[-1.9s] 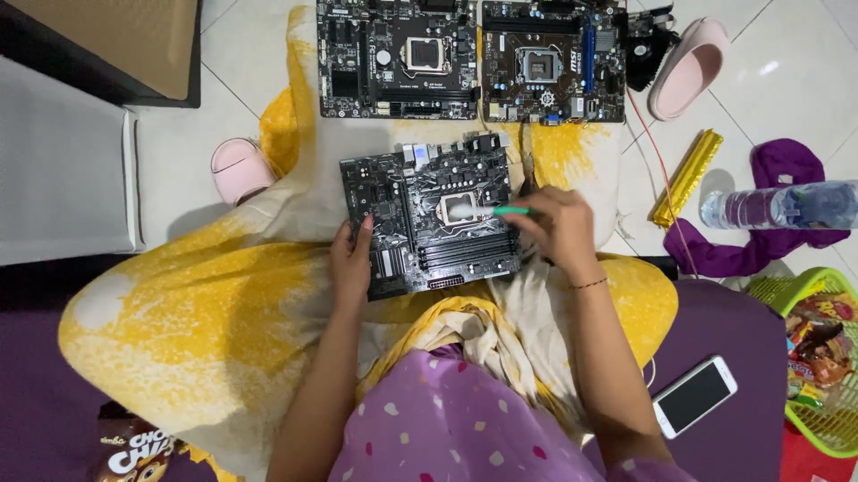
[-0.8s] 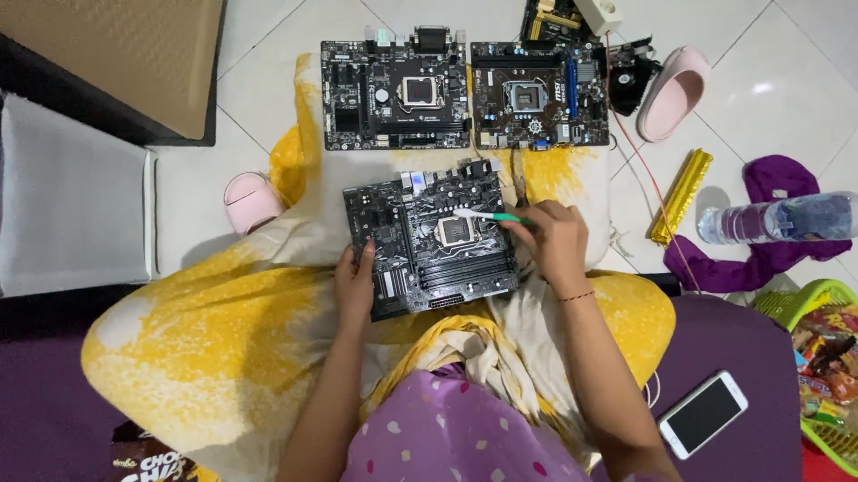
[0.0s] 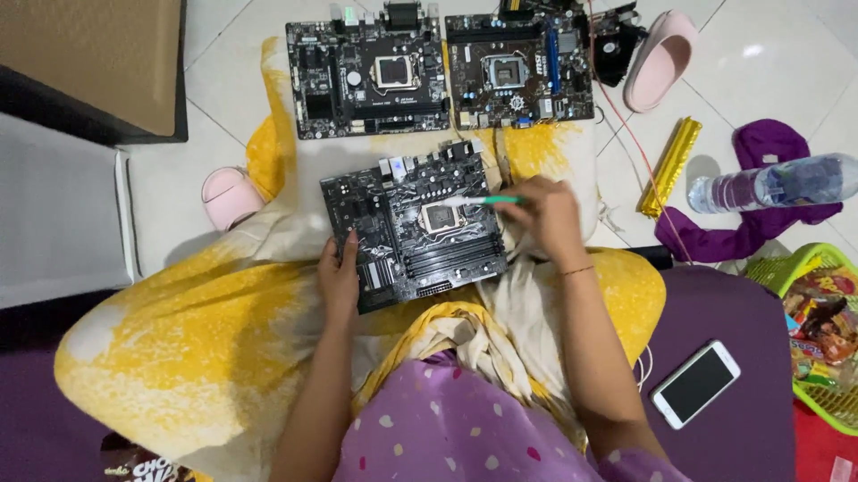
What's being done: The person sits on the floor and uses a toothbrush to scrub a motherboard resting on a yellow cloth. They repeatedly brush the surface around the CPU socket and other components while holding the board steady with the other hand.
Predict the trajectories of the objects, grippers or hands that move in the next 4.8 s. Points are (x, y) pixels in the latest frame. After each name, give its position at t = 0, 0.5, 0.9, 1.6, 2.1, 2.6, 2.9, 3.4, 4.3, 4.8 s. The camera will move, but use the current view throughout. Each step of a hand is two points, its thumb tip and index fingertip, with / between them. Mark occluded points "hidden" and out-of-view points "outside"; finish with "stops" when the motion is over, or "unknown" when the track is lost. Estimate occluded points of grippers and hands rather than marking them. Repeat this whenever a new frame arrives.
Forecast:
green and white toothbrush: (493, 199) (477, 209) (494, 189) (470, 217) (481, 209) (480, 210) (476, 219) (483, 209) (478, 215) (487, 207)
right hand: (490, 209)/(494, 201) (471, 215)/(480, 206) (494, 199)/(507, 190) (469, 227)/(475, 217) (476, 215)/(487, 208) (480, 217)/(490, 206) (474, 225)/(481, 217) (482, 219)/(491, 210) (478, 224)/(489, 215) (486, 216)/(495, 206)

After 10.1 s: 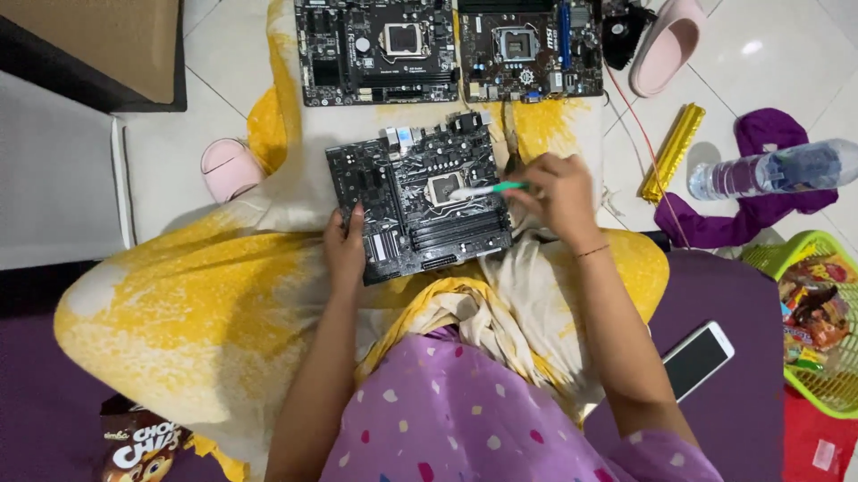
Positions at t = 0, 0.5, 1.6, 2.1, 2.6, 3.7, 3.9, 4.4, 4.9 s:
green and white toothbrush: (500, 187) (510, 181) (500, 187) (496, 193) (513, 176) (490, 184) (490, 182) (529, 145) (479, 233)
right hand: (497, 195)/(511, 185) (507, 188)/(515, 180) (496, 197)/(501, 186) (489, 199)/(498, 190) (516, 182)/(531, 175) (492, 190)/(501, 179) (489, 189)/(497, 177) (533, 157)/(544, 149) (492, 263)/(482, 233)

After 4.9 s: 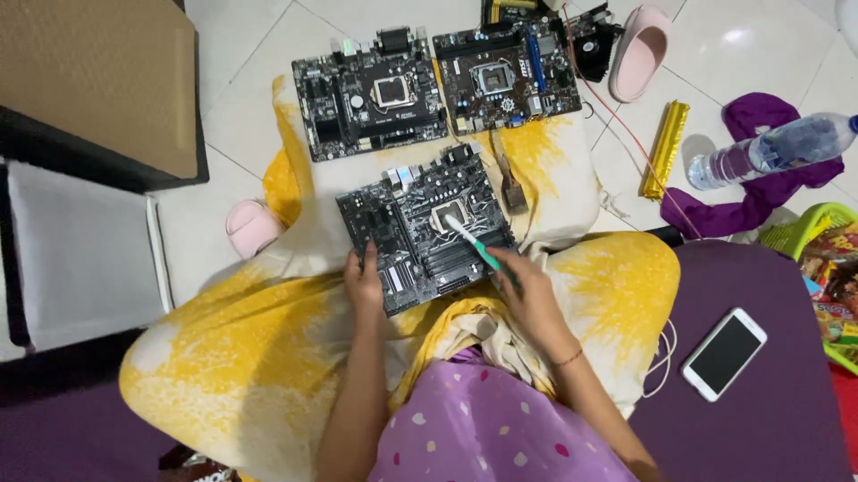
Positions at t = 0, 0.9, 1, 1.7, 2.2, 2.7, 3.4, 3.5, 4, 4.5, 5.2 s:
right hand: (499, 279)/(486, 251) (495, 271)/(488, 238) (483, 285)/(475, 260) (491, 276)/(486, 244) (495, 274)/(487, 246) (475, 279)/(468, 248) (470, 289)/(464, 261) (484, 276)/(479, 247) (481, 277)/(476, 248) (476, 286)/(469, 261) (498, 274)/(495, 247)

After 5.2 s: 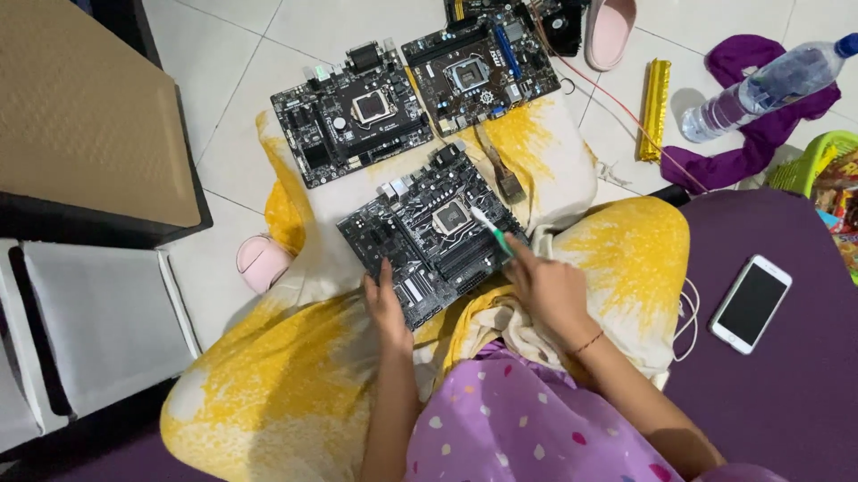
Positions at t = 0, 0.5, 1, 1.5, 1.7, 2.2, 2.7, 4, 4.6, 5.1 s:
green and white toothbrush: (500, 237) (492, 244) (470, 251) (469, 248) (476, 243) (487, 233) (486, 237) (494, 236) (495, 235) (482, 238)
right hand: (509, 267)/(501, 241) (505, 272)/(497, 249) (478, 277)/(466, 254) (482, 276)/(467, 249) (485, 274)/(479, 256) (499, 261)/(488, 237) (498, 266)/(484, 239) (509, 259)/(495, 240) (514, 258)/(502, 240) (499, 259)/(486, 237)

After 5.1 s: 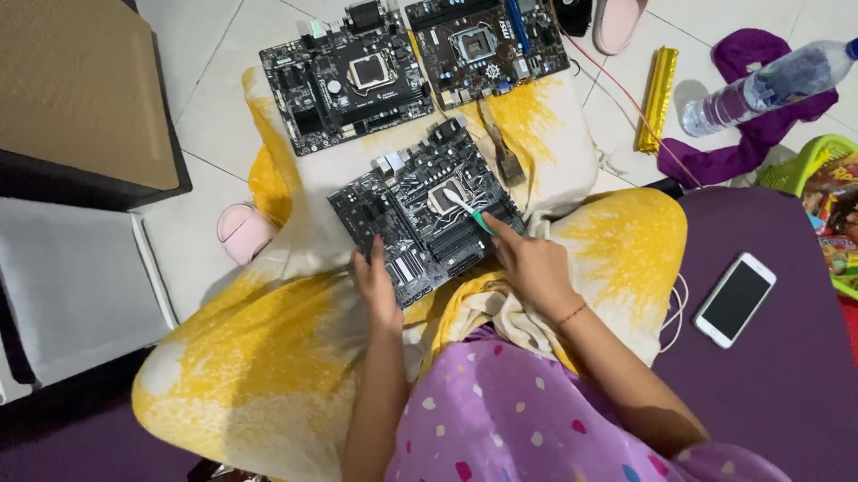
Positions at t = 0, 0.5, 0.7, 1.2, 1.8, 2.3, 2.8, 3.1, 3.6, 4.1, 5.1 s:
green and white toothbrush: (480, 220) (494, 227) (486, 214) (493, 221) (502, 204) (496, 211) (501, 213) (492, 218) (494, 219) (485, 209) (495, 182)
left hand: (376, 234)/(353, 252) (376, 236)/(351, 254) (375, 236)/(349, 252) (376, 235)/(352, 253) (375, 236)/(351, 251) (375, 239)/(352, 253) (376, 239)/(353, 255) (377, 240)/(350, 254) (375, 242)/(351, 257) (375, 241)/(349, 257) (373, 251)/(371, 247)
right hand: (496, 243)/(484, 219) (512, 253)/(500, 232) (499, 237)/(489, 218) (506, 247)/(493, 226) (512, 231)/(498, 207) (509, 230)/(499, 211) (508, 231)/(500, 217) (500, 236)/(492, 220) (499, 239)/(492, 221) (497, 232)/(489, 217) (498, 186)/(515, 159)

